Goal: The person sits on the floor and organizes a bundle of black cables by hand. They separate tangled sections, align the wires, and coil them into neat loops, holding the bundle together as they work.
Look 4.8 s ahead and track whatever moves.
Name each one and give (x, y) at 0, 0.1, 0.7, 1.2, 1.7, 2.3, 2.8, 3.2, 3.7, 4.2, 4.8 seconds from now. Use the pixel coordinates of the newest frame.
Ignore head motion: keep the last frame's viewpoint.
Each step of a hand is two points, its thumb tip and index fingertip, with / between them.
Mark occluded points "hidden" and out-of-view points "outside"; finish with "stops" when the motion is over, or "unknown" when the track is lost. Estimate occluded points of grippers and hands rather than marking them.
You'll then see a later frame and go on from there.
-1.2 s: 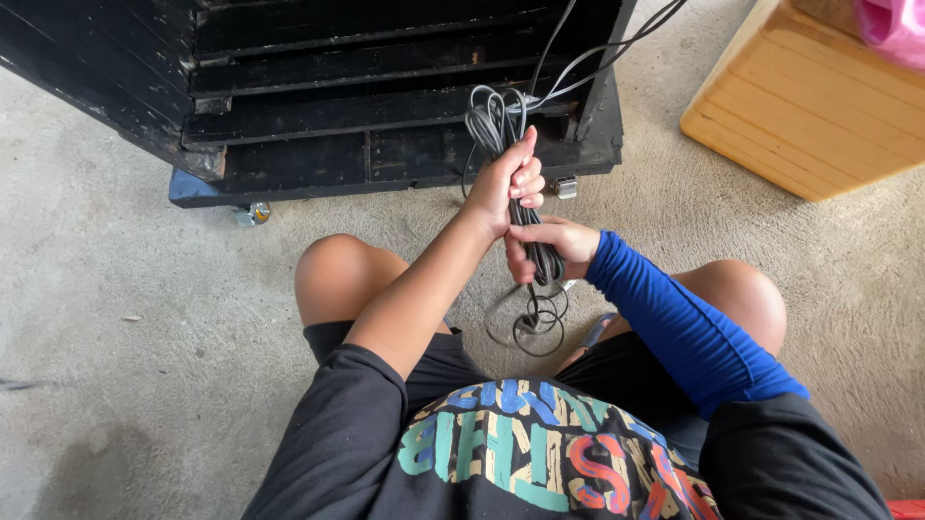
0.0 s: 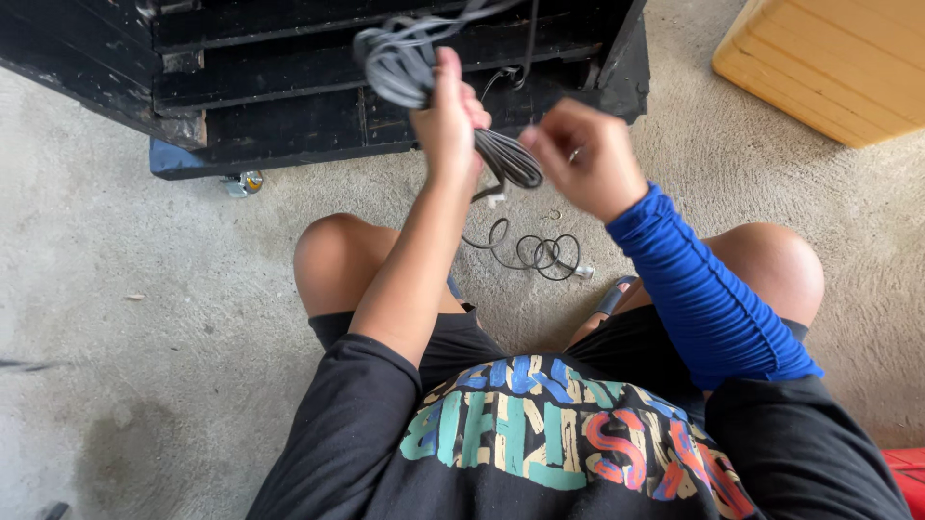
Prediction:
bundle of black cables: (448, 116) (428, 114) (430, 119) (464, 120) (478, 136) (486, 133) (492, 128) (516, 143) (550, 159) (551, 180) (565, 171)
left hand: (449, 52)/(454, 96) (407, 49)/(428, 95) (407, 52)/(431, 89) (503, 72)/(471, 118) (525, 99)/(488, 125) (513, 84)/(501, 126) (511, 86)/(511, 128) (544, 113)/(540, 129) (577, 151)/(567, 145) (585, 168)/(568, 187) (588, 173)/(569, 194)
right hand: (524, 137)/(539, 143) (503, 169)/(521, 173) (512, 161)/(500, 178) (560, 153)/(568, 167) (570, 125)/(566, 148) (527, 152)/(522, 180) (511, 168)/(504, 191) (565, 110)/(596, 81) (541, 111)/(552, 74) (545, 114)/(559, 110) (566, 89)/(579, 88)

